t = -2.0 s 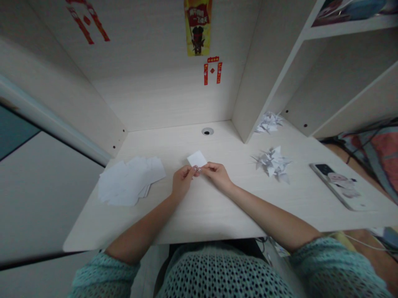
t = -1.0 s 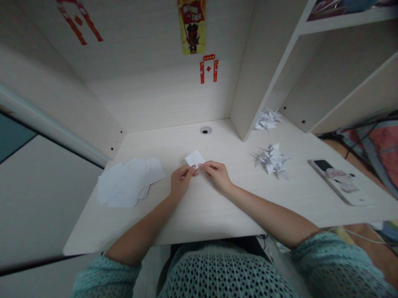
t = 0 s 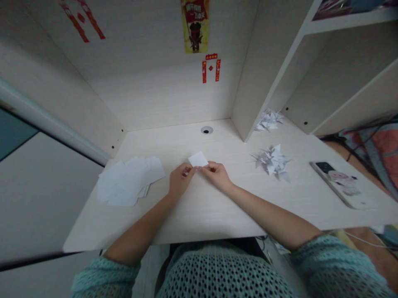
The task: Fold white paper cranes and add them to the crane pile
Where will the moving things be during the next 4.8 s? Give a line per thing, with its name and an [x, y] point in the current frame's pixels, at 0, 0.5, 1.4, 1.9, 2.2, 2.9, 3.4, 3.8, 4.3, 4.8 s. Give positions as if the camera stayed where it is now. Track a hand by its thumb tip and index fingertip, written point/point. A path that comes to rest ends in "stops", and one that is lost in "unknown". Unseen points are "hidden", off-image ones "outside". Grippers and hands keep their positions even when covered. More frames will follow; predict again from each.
folded white paper: [198, 160] [200, 162] [199, 164] [193, 173] [196, 172] [198, 160] [197, 161] [197, 161] [197, 160] [202, 163]
left hand: [196, 168]/[195, 172] [196, 168]/[196, 173] [196, 167]/[199, 169] [187, 160]/[189, 160] [196, 166]/[196, 165] [194, 163]/[195, 167] [196, 163]/[195, 167] [194, 164]/[196, 163] [195, 164]/[195, 161] [199, 169]/[198, 158]
right hand: [199, 168]/[199, 173] [196, 173]/[202, 179] [195, 174]/[203, 181] [192, 184]/[198, 187] [194, 181]/[202, 185] [208, 163]/[207, 153] [202, 170]/[201, 159] [201, 171]/[200, 159] [201, 169]/[200, 164] [205, 164]/[205, 166]

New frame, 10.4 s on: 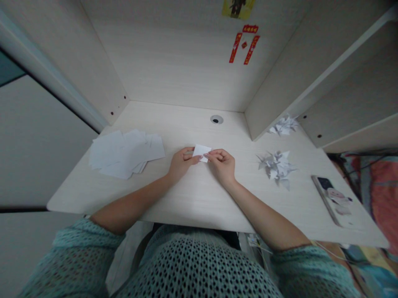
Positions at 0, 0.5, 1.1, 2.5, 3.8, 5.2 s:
right hand: [207, 155]/[210, 155] [204, 157]/[208, 151] [206, 154]/[212, 155] [206, 154]/[206, 147] [202, 158]/[201, 149] [203, 154]/[203, 152]

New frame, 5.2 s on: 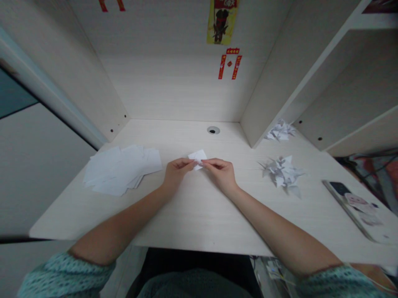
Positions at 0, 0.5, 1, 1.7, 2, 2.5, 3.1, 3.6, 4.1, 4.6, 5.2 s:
left hand: [196, 162]/[196, 162] [198, 163]/[196, 162] [198, 163]/[194, 164] [198, 163]/[194, 166] [199, 164]/[194, 167] [198, 163]/[193, 166] [199, 165]/[189, 155] [200, 166]/[193, 158] [200, 167]/[195, 156] [198, 164]/[192, 155] [195, 162]/[189, 153]
right hand: [202, 165]/[202, 162] [203, 164]/[203, 161] [203, 164]/[205, 160] [203, 164]/[204, 159] [203, 164]/[205, 159] [203, 164]/[204, 159] [205, 163]/[205, 159] [204, 164]/[204, 159] [202, 166]/[206, 152] [202, 164]/[203, 154] [211, 156]/[205, 153]

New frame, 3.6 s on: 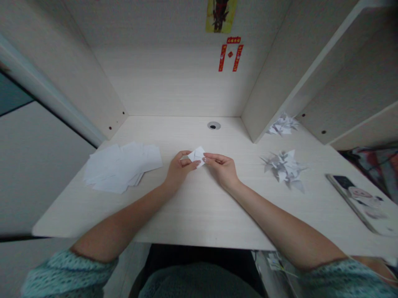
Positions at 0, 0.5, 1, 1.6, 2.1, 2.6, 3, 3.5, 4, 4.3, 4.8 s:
left hand: [200, 162]/[194, 154] [200, 163]/[195, 153] [199, 160]/[192, 151] [196, 158]/[190, 150] [199, 161]/[193, 150] [198, 162]/[198, 153] [197, 163]/[198, 156] [198, 160]/[199, 159] [199, 160]/[195, 152] [198, 159]/[195, 152] [198, 158]/[186, 159]
right hand: [204, 160]/[204, 155] [203, 163]/[206, 148] [203, 160]/[204, 150] [212, 152]/[205, 149] [206, 157]/[204, 159] [206, 161]/[204, 155] [203, 163]/[203, 157] [204, 160]/[204, 159] stops

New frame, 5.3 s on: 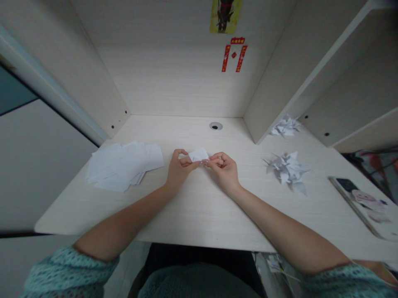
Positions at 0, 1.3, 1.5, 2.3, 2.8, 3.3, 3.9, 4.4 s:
folded white paper: [198, 155] [198, 152] [199, 153] [197, 163] [201, 157] [202, 155] [205, 156] [206, 155]
left hand: [201, 162]/[187, 155] [197, 157]/[184, 153] [196, 159]/[185, 152] [194, 158]/[192, 149] [196, 156]/[198, 151] [198, 158]/[199, 149] [201, 162]/[201, 157] [200, 159]/[200, 156]
right hand: [206, 161]/[210, 161] [208, 158]/[209, 151] [211, 157]/[214, 149] [202, 168]/[197, 163] [202, 166]/[203, 155] [204, 162]/[204, 154] [206, 160]/[206, 159] [206, 161]/[206, 158]

